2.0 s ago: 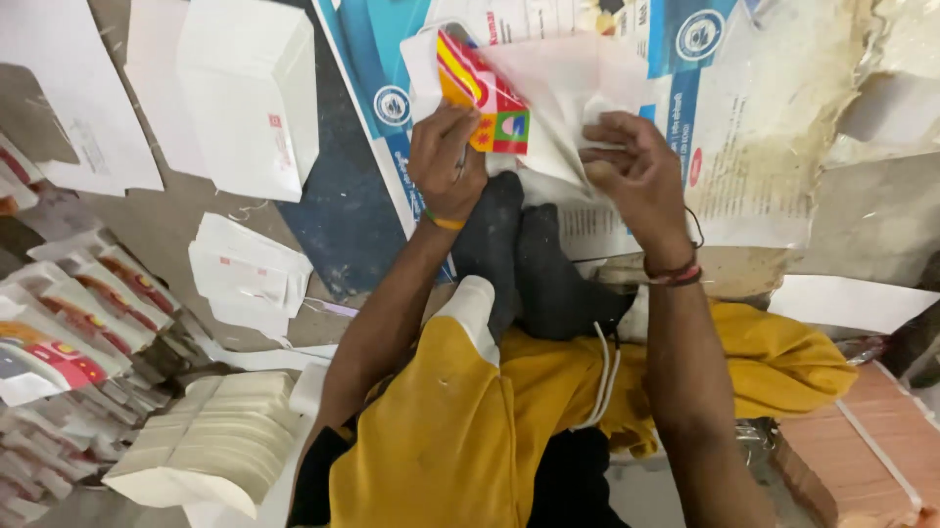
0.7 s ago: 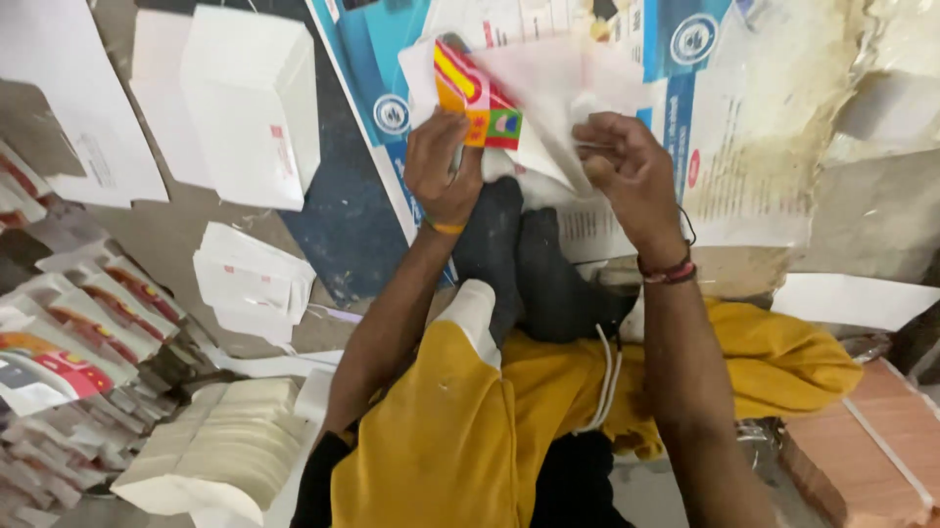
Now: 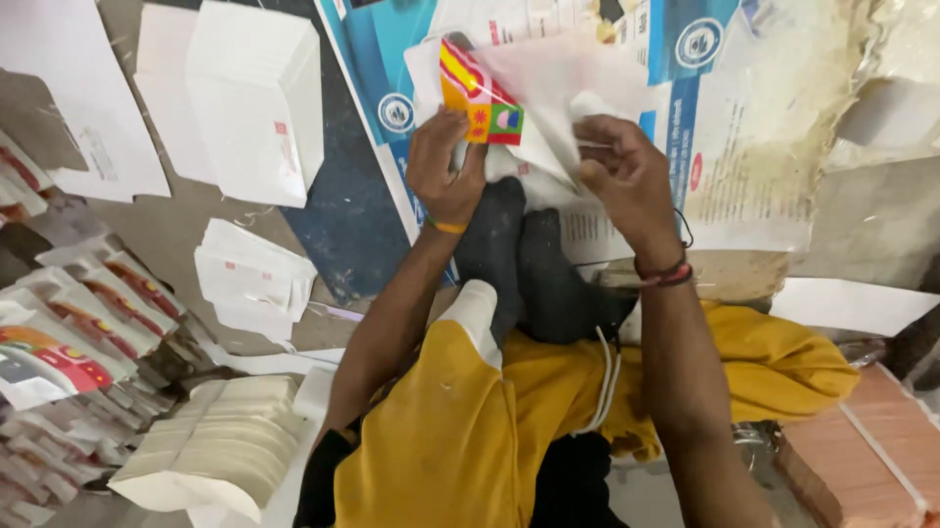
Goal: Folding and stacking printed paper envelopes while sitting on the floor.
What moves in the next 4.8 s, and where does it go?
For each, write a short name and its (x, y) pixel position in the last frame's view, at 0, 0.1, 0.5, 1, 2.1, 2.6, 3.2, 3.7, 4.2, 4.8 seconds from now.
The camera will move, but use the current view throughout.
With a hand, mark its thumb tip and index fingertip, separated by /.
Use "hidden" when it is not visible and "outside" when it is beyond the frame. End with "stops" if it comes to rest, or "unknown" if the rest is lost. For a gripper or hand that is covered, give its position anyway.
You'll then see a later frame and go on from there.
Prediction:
stack of printed envelope blanks: (529, 106) (527, 94) (519, 106) (525, 91) (519, 112) (518, 95) (517, 100) (514, 104) (524, 79) (516, 99)
left hand: (481, 135)/(464, 123) (480, 124)/(464, 111) (476, 134)/(456, 125) (480, 118)/(455, 108) (449, 143)/(451, 123) (461, 128)/(477, 98) (443, 97)/(448, 74) (444, 85)/(441, 70) (437, 96)/(440, 78) (441, 89)/(442, 71)
right hand: (575, 161)/(585, 124) (587, 134)/(595, 123) (566, 149)/(590, 125) (580, 127)/(584, 116) (554, 167)/(592, 107) (568, 116)/(560, 95) (561, 142)/(571, 115) (550, 149)/(560, 116) (561, 135)/(573, 88) (538, 129)/(561, 90)

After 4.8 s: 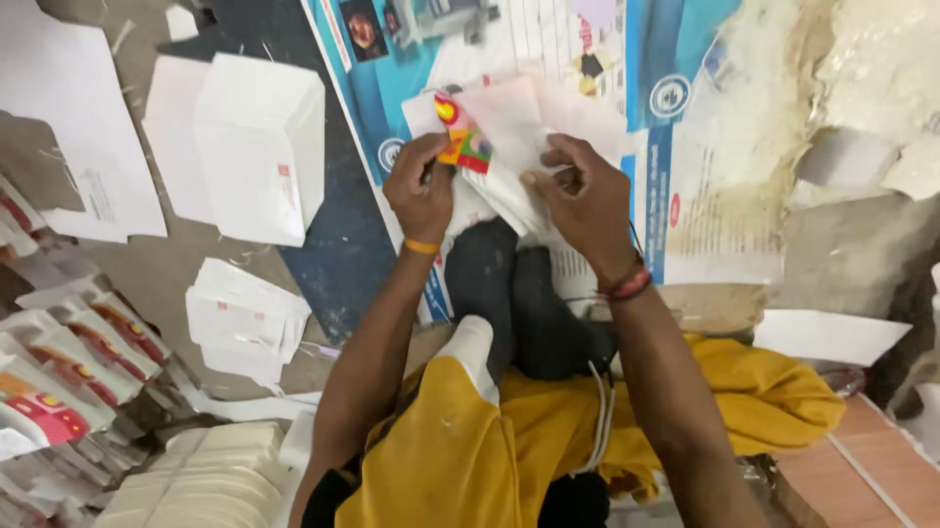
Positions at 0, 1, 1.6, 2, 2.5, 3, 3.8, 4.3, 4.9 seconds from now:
stack of printed envelope blanks: (511, 150) (508, 129) (511, 155) (512, 168) (509, 159) (507, 161) (508, 144) (500, 150) (513, 155)
left hand: (443, 139)/(444, 124) (442, 134)/(442, 126) (459, 137)/(460, 108) (430, 148)/(431, 144) (427, 135)/(425, 134) (430, 139)/(424, 144) (455, 133)/(440, 132) (531, 188)/(518, 109) (529, 232)/(532, 128)
right hand: (531, 175)/(552, 142) (542, 161)/(561, 137) (559, 138)/(538, 135) (555, 194)/(554, 182) (545, 188)/(555, 172) (539, 193)/(552, 179) (529, 179)/(533, 162) (605, 297)/(603, 281) (540, 226)/(530, 219)

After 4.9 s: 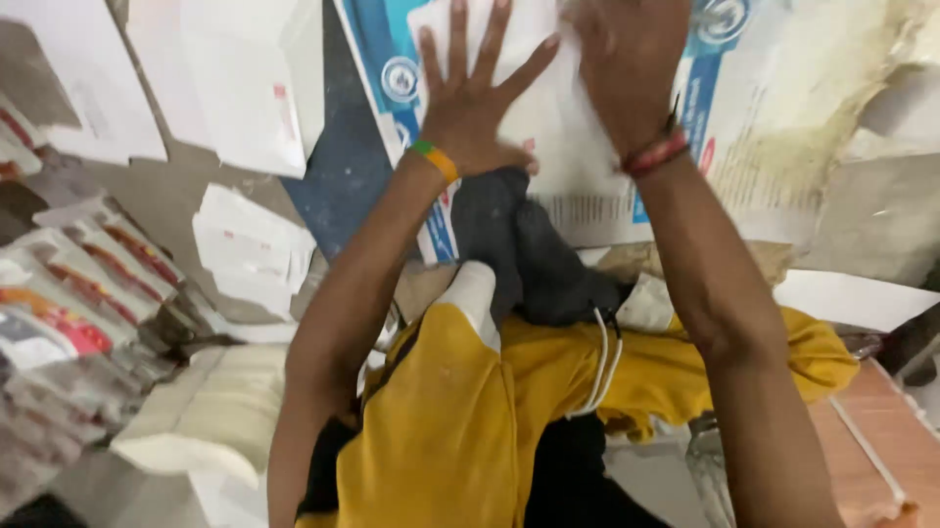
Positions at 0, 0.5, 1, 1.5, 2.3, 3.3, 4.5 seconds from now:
stack of printed envelope blanks: (532, 81) (546, 92) (558, 32) (565, 79) (558, 95) (558, 95) hidden
stack of printed envelope blanks: (242, 73) (242, 73) (242, 73) (242, 73) (175, 75) (606, 253) outside
left hand: (545, 172)/(557, 49) (559, 163)/(544, 53) (598, 127)/(570, 10) (605, 142)/(609, 18) (222, 121)/(209, 98) (377, 151)/(512, 121) outside
right hand: (559, 166)/(548, 158) (615, 172)/(634, 154) (607, 147)/(660, 103) (736, 136)/(804, 75) (253, 119)/(269, 94) (676, 188)/(774, 128) outside

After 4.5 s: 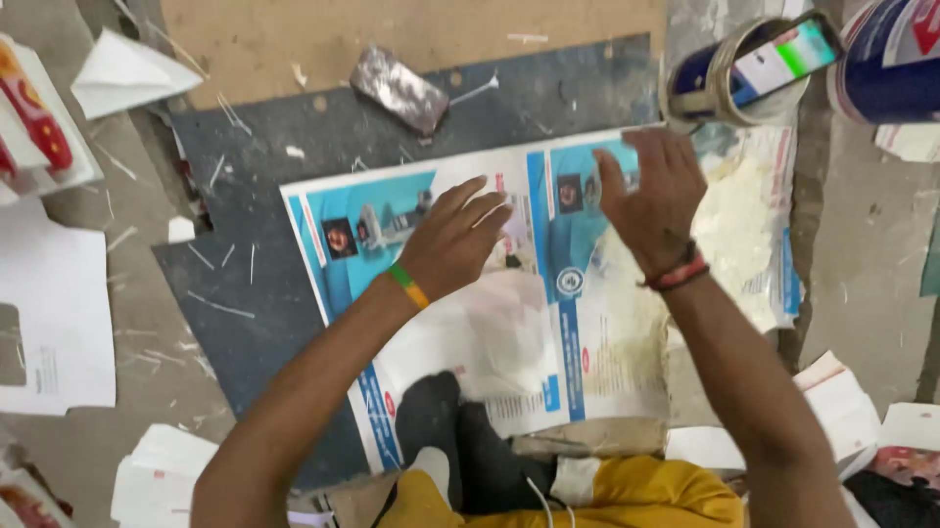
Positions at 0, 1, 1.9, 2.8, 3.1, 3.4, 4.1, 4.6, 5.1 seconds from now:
stack of printed envelope blanks: (477, 326) (477, 326) (477, 326) (510, 407) (516, 395) (508, 388) (503, 362) (486, 355) (459, 373)
left hand: (496, 239)/(505, 209) (582, 98)/(559, 44) (523, 154)/(513, 105) (419, 379)/(442, 357) (428, 373)/(448, 347) (436, 377)/(457, 355) (418, 352)/(435, 332) (421, 342)/(436, 326) (420, 351)/(437, 332)
right hand: (603, 152)/(625, 137) outside (664, 253)/(694, 186) (508, 377)/(498, 362) (516, 373)/(505, 362) (511, 367)/(505, 355) (518, 358)/(528, 341) (528, 341)/(511, 335) (511, 343)/(504, 343)

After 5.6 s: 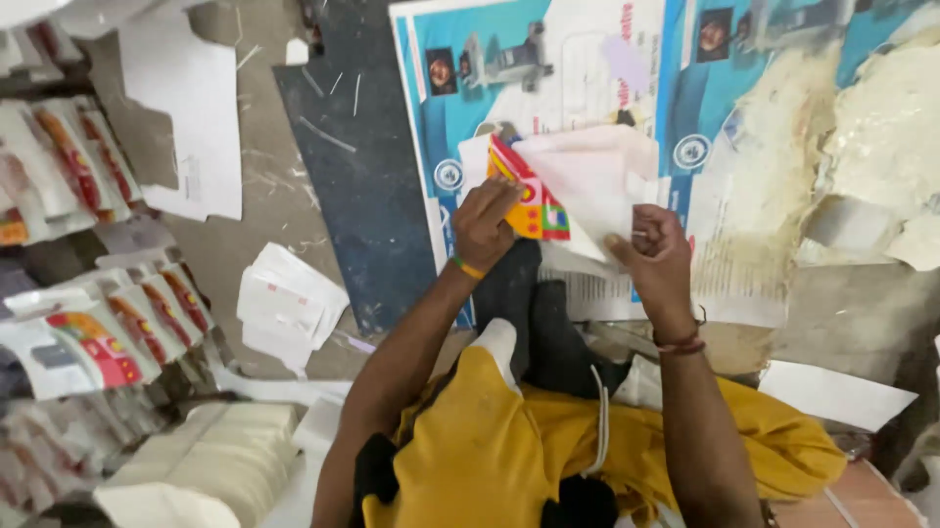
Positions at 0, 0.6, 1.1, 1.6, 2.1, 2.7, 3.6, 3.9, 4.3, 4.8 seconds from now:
stack of printed envelope blanks: (570, 194) (537, 212) (562, 192) (563, 196) (569, 185) (570, 182) (580, 172) (584, 169) (574, 179) (567, 196)
left hand: (502, 204)/(520, 183) (478, 208)/(482, 196) (511, 219)/(508, 198) (493, 211)/(512, 194) (496, 203)/(515, 185) (495, 214)/(510, 197) (513, 198)/(512, 189) (516, 193)/(512, 184) (509, 203)/(508, 192) (513, 192)/(507, 186)
right hand: (618, 233)/(622, 218) (605, 229)/(595, 222) (599, 244)/(618, 234) (602, 245)/(602, 228) (605, 242)/(616, 216) (602, 252)/(612, 217) (595, 238)/(606, 211) (591, 233)/(609, 209) (592, 238)/(608, 214) (606, 223)/(609, 214)

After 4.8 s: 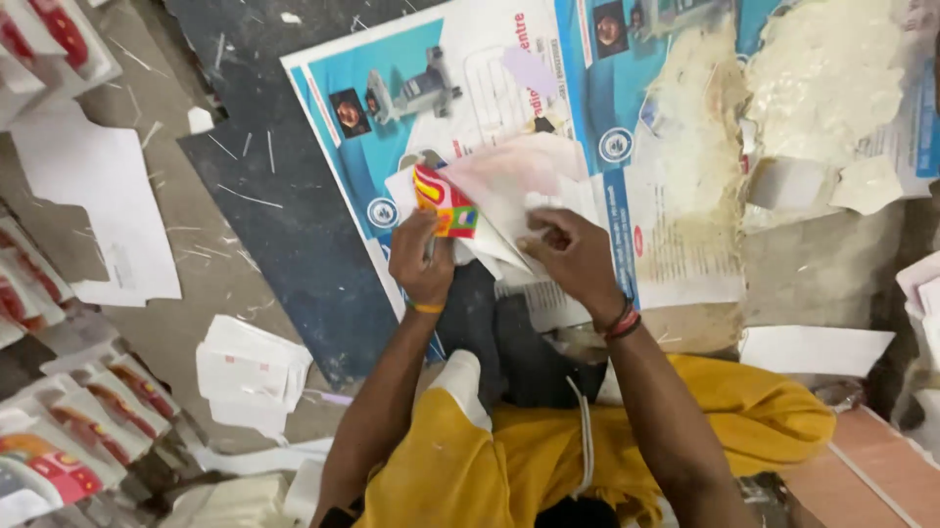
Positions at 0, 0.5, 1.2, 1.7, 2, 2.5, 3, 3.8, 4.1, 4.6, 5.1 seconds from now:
stack of printed envelope blanks: (496, 202) (496, 194) (491, 207) (502, 174) (500, 169) (498, 171) (487, 161) (490, 171) (489, 183) (496, 206) (494, 190)
left hand: (445, 209)/(437, 205) (449, 211)/(433, 205) (448, 205)/(430, 201) (446, 197)/(425, 191) (446, 208)/(428, 202) (455, 207)/(430, 188) (426, 203)/(419, 195) (424, 196)/(418, 187) (426, 192)/(417, 186) (424, 186)/(419, 181) (418, 178)/(412, 179)
right hand: (545, 220)/(546, 209) (537, 226)/(536, 210) (537, 212)/(540, 204) (513, 214)/(522, 184) (514, 227)/(523, 197) (519, 220)/(522, 207) (516, 227)/(512, 204) (506, 228)/(518, 173) (520, 214)/(514, 206) (528, 215)/(526, 203) (523, 210)/(536, 193)

